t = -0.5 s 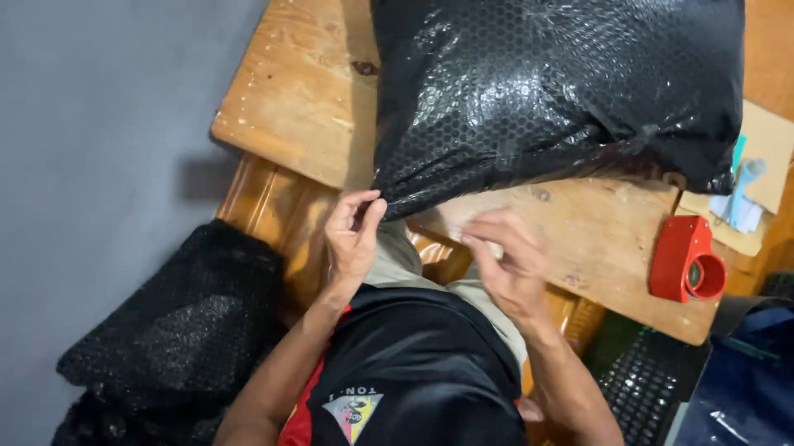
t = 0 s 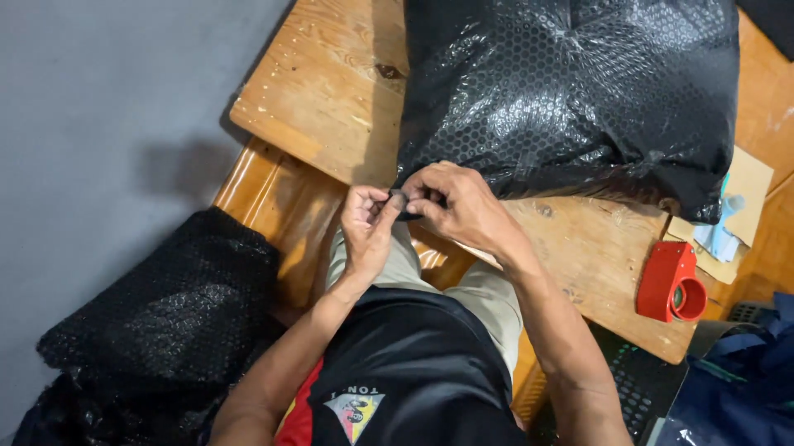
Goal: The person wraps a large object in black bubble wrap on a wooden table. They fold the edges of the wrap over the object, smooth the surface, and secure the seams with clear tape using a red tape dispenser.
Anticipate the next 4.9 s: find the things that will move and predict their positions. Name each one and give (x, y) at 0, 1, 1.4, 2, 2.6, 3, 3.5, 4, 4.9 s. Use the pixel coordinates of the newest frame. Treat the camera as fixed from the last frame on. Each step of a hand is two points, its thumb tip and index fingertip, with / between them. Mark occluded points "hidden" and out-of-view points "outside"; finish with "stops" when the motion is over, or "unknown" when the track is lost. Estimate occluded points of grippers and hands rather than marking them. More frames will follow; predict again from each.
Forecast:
large black bubble-wrapped pillow package: (571, 82) (566, 81) (568, 79) (569, 79) (569, 81) (569, 83) (572, 87) (573, 84) (592, 75)
left hand: (396, 199)/(383, 197) (397, 201)/(374, 191) (396, 202)/(375, 194) (397, 201)/(376, 195) (395, 203)/(389, 185) (395, 200)/(388, 184) (392, 201)/(386, 185) (396, 193)/(387, 179) (407, 201)/(400, 194)
right hand: (406, 207)/(409, 196) (407, 200)/(418, 142) (398, 196)/(415, 153) (395, 184)/(413, 153) (404, 177)/(415, 151) (395, 196)/(416, 155) (402, 209)/(418, 163) (411, 201)/(421, 168) (425, 183)/(432, 169)

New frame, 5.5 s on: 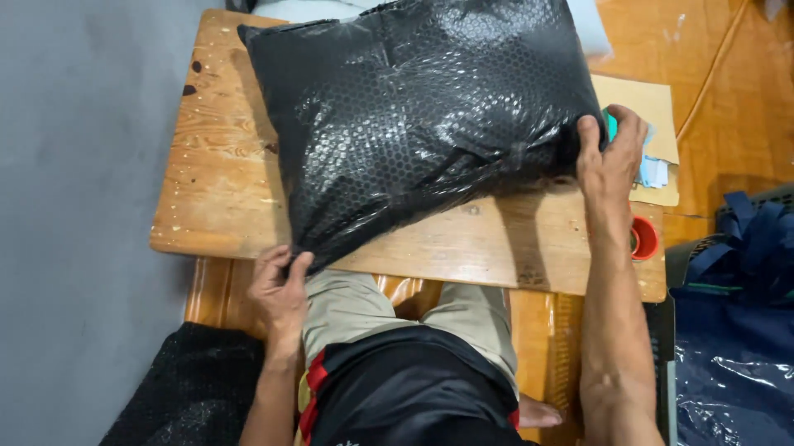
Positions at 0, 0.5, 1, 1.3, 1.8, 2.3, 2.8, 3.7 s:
large black bubble-wrapped pillow package: (424, 111) (419, 128) (428, 28) (428, 94) (412, 138) (420, 134) (418, 138) (428, 147)
left hand: (307, 254)/(294, 255) (202, 189)/(210, 179) (179, 0)/outside (175, 100)/(243, 67) (326, 179)/(298, 98) (372, 108)/(346, 55) (364, 46)/(311, 27) (364, 171)/(325, 103)
right hand: (583, 120)/(610, 107) (630, 115)/(584, 142) (702, 47)/(619, 11) (666, 140)/(590, 100) (511, 171)/(560, 96) (425, 130)/(453, 84) (509, 48)/(528, 35) (472, 168)/(515, 112)

